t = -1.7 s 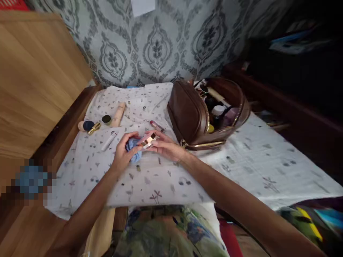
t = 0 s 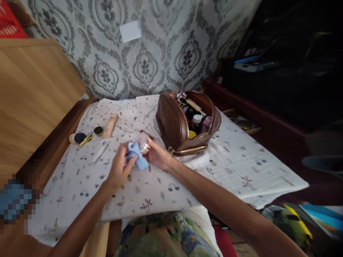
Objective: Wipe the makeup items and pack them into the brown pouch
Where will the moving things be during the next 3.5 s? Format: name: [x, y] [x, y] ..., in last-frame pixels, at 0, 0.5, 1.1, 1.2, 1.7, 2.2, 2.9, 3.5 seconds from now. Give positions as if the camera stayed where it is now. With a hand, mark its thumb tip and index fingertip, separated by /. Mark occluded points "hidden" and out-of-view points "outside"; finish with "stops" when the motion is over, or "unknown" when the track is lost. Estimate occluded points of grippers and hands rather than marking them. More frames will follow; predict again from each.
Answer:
round pink compact with gold rim: [143, 144] [142, 144] [228, 114] [218, 114] [211, 117] [206, 120] [215, 114] [225, 109]
blue wiping cloth: [136, 156] [131, 156] [191, 159] [196, 157] [200, 147] [199, 151] [196, 154] [197, 148]
brown leather makeup pouch: [187, 124] [187, 124] [187, 124] [187, 124] [192, 117] [193, 116] [199, 116] [220, 109]
left hand: [135, 156]/[134, 145] [130, 151]/[128, 143] [181, 158]/[195, 132] [184, 158]/[201, 135] [186, 154]/[206, 129] [186, 155]/[204, 133] [183, 151]/[197, 141] [180, 142]/[202, 136]
right hand: [146, 139]/[138, 145] [142, 148]/[142, 133] [228, 126]/[227, 118] [220, 119]/[219, 116] unknown

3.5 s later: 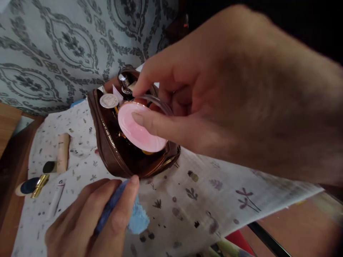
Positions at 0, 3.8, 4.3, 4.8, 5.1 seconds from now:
round pink compact with gold rim: [144, 125] [80, 134] [95, 130] [116, 123] [126, 145]
blue wiping cloth: [129, 212] [57, 170] [58, 161] [60, 151] [84, 164]
brown leather makeup pouch: [131, 132] [131, 132] [131, 132] [131, 132] [119, 134]
left hand: [107, 198]/[137, 177] [70, 138]/[77, 127] unknown

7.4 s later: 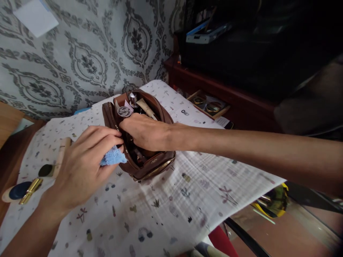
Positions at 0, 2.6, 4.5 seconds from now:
round pink compact with gold rim: hidden [111, 135] [102, 120]
blue wiping cloth: [113, 157] [65, 137] [73, 149]
left hand: [114, 148]/[123, 147] [90, 109]/[97, 117] [91, 125]/[90, 122]
right hand: [134, 136]/[126, 140] [142, 154]/[139, 147] [129, 141]/[120, 143]

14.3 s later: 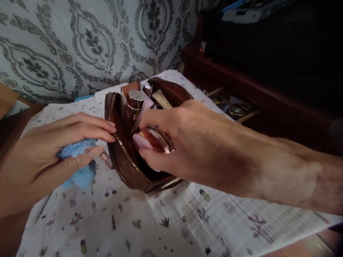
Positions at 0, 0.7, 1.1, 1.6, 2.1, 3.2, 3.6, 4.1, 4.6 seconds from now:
blue wiping cloth: [79, 163] [84, 172] [100, 167] [98, 171] [96, 174] [99, 172] [97, 173] [83, 180] [86, 195]
brown leather makeup pouch: [150, 136] [154, 138] [155, 138] [155, 140] [155, 142] [154, 142] [154, 142] [151, 143] [151, 143]
left hand: [102, 146]/[112, 140] [102, 149]/[114, 150] [114, 147]/[122, 130] [111, 149]/[119, 130] [109, 150]/[118, 130] [113, 149]/[122, 130] [111, 150]/[120, 130] [93, 156]/[99, 136] [91, 174]/[97, 160]
right hand: [145, 145]/[149, 144] [150, 165]/[151, 167] [154, 179]/[160, 174] [158, 153]/[154, 157] [145, 160]/[134, 163] [156, 167]/[137, 150] [156, 160]/[142, 158] [186, 165]/[174, 173] [166, 156]/[163, 173]

